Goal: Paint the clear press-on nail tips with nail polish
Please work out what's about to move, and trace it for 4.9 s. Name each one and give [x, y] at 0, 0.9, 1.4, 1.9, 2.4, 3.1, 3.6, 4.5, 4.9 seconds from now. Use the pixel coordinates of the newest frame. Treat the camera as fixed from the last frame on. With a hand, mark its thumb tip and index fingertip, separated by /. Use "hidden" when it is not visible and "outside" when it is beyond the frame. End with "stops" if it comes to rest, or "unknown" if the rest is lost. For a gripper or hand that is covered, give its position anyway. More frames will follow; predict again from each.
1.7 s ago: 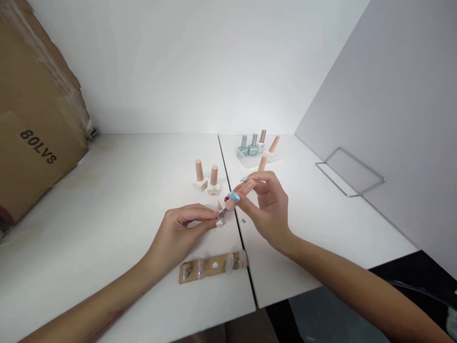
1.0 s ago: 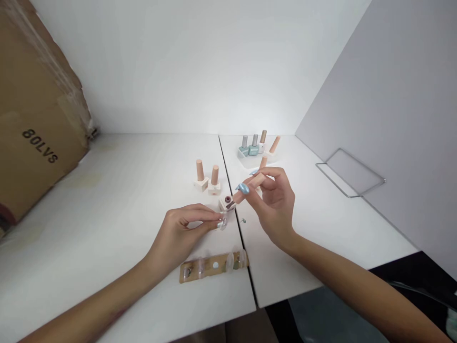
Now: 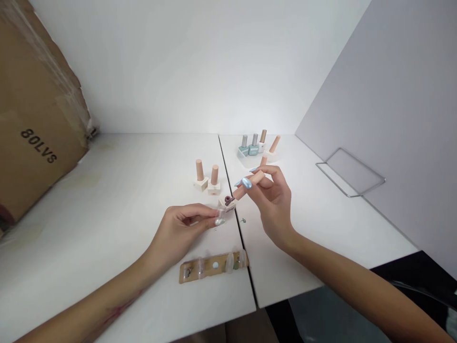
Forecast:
left hand: [221, 218]/[224, 215] [220, 216]/[220, 214] [219, 214]/[214, 217] [220, 215]/[227, 210] [220, 218]/[229, 211] [220, 219]/[228, 213] stops
right hand: [245, 182]/[255, 178] [247, 180]/[257, 176] [245, 186]/[256, 179] [238, 190]/[250, 183] [236, 194]/[251, 184] [243, 182]/[257, 177] stops

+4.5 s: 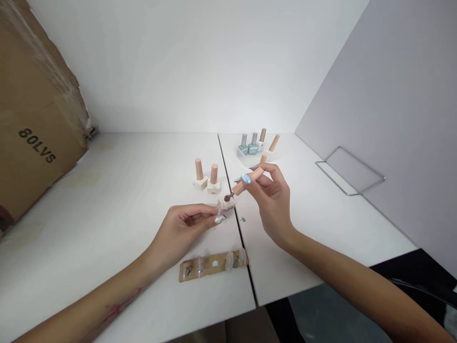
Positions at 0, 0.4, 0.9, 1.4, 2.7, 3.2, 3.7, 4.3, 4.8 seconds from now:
peach nail polish brush cap: [248, 181] [247, 182] [247, 181] [248, 184] [247, 182] [250, 183] [248, 188] [240, 200] [242, 202]
clear nail tip on small stand: [219, 212] [220, 215] [222, 218] [222, 219] [222, 215] [223, 218] stops
right hand: [243, 179]/[254, 175] [242, 180]/[253, 175] [243, 181]/[256, 176] [243, 184]/[256, 177] [243, 181]/[254, 176] [245, 182]/[259, 177] [242, 187]/[257, 179] [232, 202]/[248, 188] [235, 203]/[248, 190]

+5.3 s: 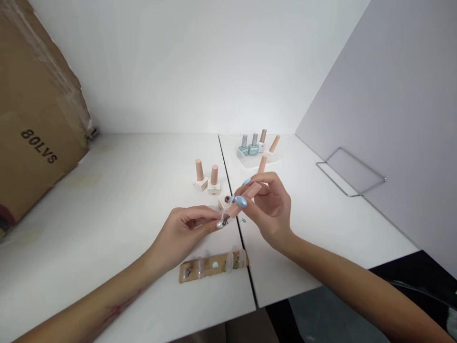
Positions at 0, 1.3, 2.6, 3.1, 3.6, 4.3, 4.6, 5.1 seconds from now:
peach nail polish brush cap: [243, 199] [244, 199] [247, 190] [247, 195] [247, 197] [253, 178] [258, 175] [254, 186]
clear nail tip on small stand: [223, 219] [223, 220] [223, 221] [222, 218] [221, 218] [221, 219] [217, 209] [189, 198]
left hand: [223, 220]/[227, 223] [220, 222]/[229, 223] [220, 220]/[226, 221] [221, 219]/[226, 221] [221, 219]/[225, 222] [221, 222]/[224, 221] [216, 213]/[218, 210] [192, 204]/[189, 195]
right hand: [237, 199]/[250, 187] [236, 199]/[250, 187] [240, 190]/[253, 182] [240, 195]/[254, 186] [241, 197]/[254, 186] [249, 175]/[261, 173] [257, 172]/[268, 169] [253, 182]/[264, 179]

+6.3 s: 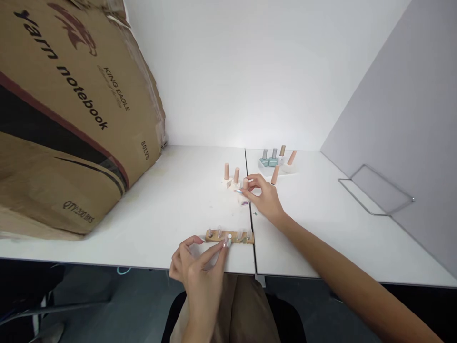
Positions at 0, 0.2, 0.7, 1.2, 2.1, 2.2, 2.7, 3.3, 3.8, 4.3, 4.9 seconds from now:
clear nail tip on small stand: [240, 235] [240, 235] [240, 235] [240, 235] [240, 238] [239, 233] [227, 203] [230, 195] stops
left hand: [220, 244]/[223, 243] [221, 242]/[224, 241] [220, 238]/[222, 237] [220, 236]/[222, 236] [219, 241]/[222, 240] [219, 241]/[223, 241] [191, 238]/[199, 224] [233, 197]/[227, 193] [230, 189]/[225, 195] [218, 179]/[213, 196] [221, 185]/[222, 190]
right hand: [242, 189]/[246, 182] [244, 186]/[252, 174] [251, 241]/[248, 224] [250, 241]/[244, 220] [244, 238]/[239, 226] [246, 236]/[240, 230] [231, 205]/[228, 183] [237, 190]/[228, 174] [237, 194]/[226, 176] [235, 194]/[235, 170] [237, 192]/[240, 172]

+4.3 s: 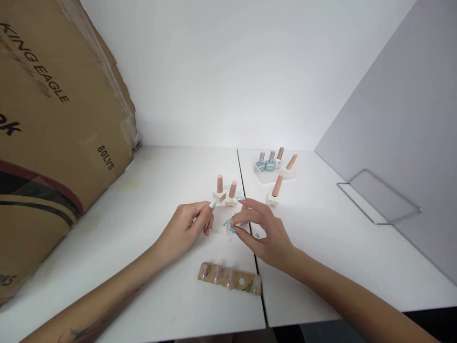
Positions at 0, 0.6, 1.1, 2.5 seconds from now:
left hand: [213, 205]/[208, 231] [218, 215]/[219, 222] [228, 229]/[230, 227] [225, 219]/[227, 226]
right hand: [239, 227]/[239, 200] [240, 224]/[244, 197] [237, 228]/[239, 202] [241, 222]/[250, 196]

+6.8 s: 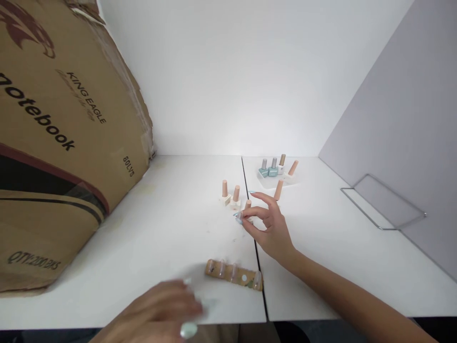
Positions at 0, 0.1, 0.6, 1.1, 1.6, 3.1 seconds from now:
clear nail tip on small stand: [239, 217] [238, 217] [239, 215] [233, 221] [221, 222] [222, 215]
right hand: [245, 219]/[252, 197] [246, 220]/[251, 197] [245, 219]/[252, 196] [236, 225]/[245, 200] [234, 225]/[239, 208] [249, 205]/[250, 204]

